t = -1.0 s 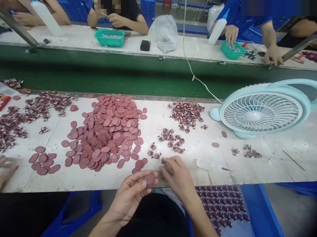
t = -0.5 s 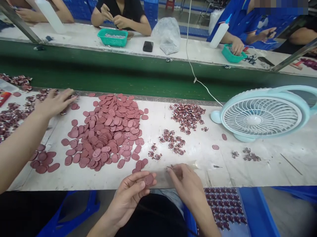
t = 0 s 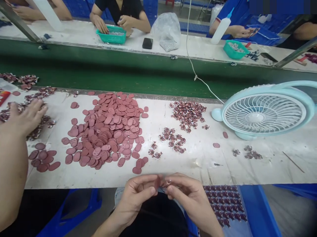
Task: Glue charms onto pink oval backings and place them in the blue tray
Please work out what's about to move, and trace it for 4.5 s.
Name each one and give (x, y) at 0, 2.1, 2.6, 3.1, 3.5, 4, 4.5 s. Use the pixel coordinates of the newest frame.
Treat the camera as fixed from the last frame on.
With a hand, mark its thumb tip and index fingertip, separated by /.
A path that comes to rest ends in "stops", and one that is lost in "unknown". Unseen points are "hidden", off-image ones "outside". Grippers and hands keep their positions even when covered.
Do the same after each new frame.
small clear glue bottle: (204, 163) (204, 163) (204, 163) (204, 163) (204, 163) (207, 201) (205, 201)
pink oval backing: (157, 184) (243, 232) (238, 225) hidden hidden hidden hidden
dark red metal charm: (167, 182) (243, 232) (238, 225) hidden hidden hidden hidden
pink oval backing: hidden hidden hidden (143, 175) (167, 191) (171, 190) (169, 189)
right hand: (167, 185)/(163, 181) (243, 228)/(244, 228) (237, 220)/(238, 219) (251, 208)/(240, 207) (217, 162)/(201, 161) (197, 200)/(198, 188) (194, 198)/(195, 186)

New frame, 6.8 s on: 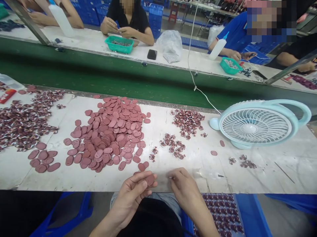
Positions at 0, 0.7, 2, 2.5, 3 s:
pink oval backing: (150, 180) (164, 193) outside outside outside
dark red metal charm: (171, 176) (165, 191) outside outside outside
left hand: (150, 179)/(151, 173) (162, 195)/(160, 191) unknown
right hand: (172, 178)/(167, 177) (166, 194)/(164, 191) outside outside outside

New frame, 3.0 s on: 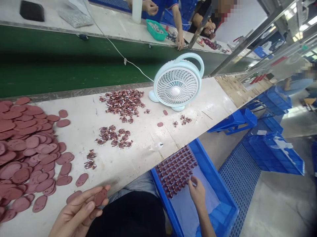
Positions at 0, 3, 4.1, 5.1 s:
small clear glue bottle: (156, 146) hidden (149, 148) (149, 148)
pink oval backing: (100, 197) (104, 201) (53, 216) (95, 201)
dark red metal charm: (90, 165) (90, 165) (94, 170) (102, 194)
left hand: (99, 197)/(100, 187) (99, 203)/(105, 189) (46, 217)/(55, 204) (93, 206)/(92, 210)

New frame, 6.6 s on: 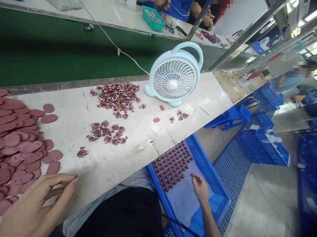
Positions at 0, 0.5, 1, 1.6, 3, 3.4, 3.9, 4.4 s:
small clear glue bottle: (145, 144) (145, 144) (145, 144) (132, 167) hidden (143, 149) (145, 143) (145, 143)
pink oval backing: hidden hidden (61, 200) (86, 198) (86, 199) (82, 199) (53, 207) (69, 200)
dark red metal charm: (82, 153) (82, 153) (82, 153) (82, 153) (82, 153) (82, 153) (82, 153) (97, 179)
right hand: (194, 172)/(194, 173) (188, 172)/(188, 171) (186, 161)/(182, 163) (128, 164)/(123, 163) unknown

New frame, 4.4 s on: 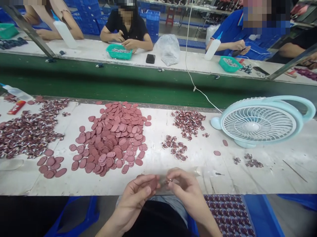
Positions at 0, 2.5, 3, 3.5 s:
pink oval backing: (157, 184) outside hidden hidden
dark red metal charm: (169, 181) outside hidden hidden
right hand: (166, 179)/(166, 180) outside outside (175, 153)/(175, 143)

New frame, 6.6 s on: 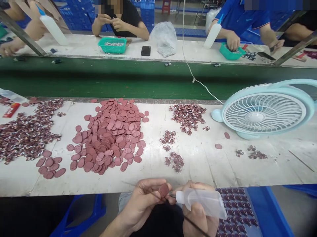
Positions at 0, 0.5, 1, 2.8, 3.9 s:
small clear glue bottle: hidden (213, 176) (214, 166) stops
pink oval backing: (163, 190) (161, 189) (148, 178) (146, 179) (164, 192)
dark red metal charm: hidden hidden hidden (255, 168) (237, 142)
left hand: (163, 193)/(166, 183) (160, 191)/(160, 181) (146, 180)/(147, 172) (146, 180)/(145, 174) (162, 198)/(161, 188)

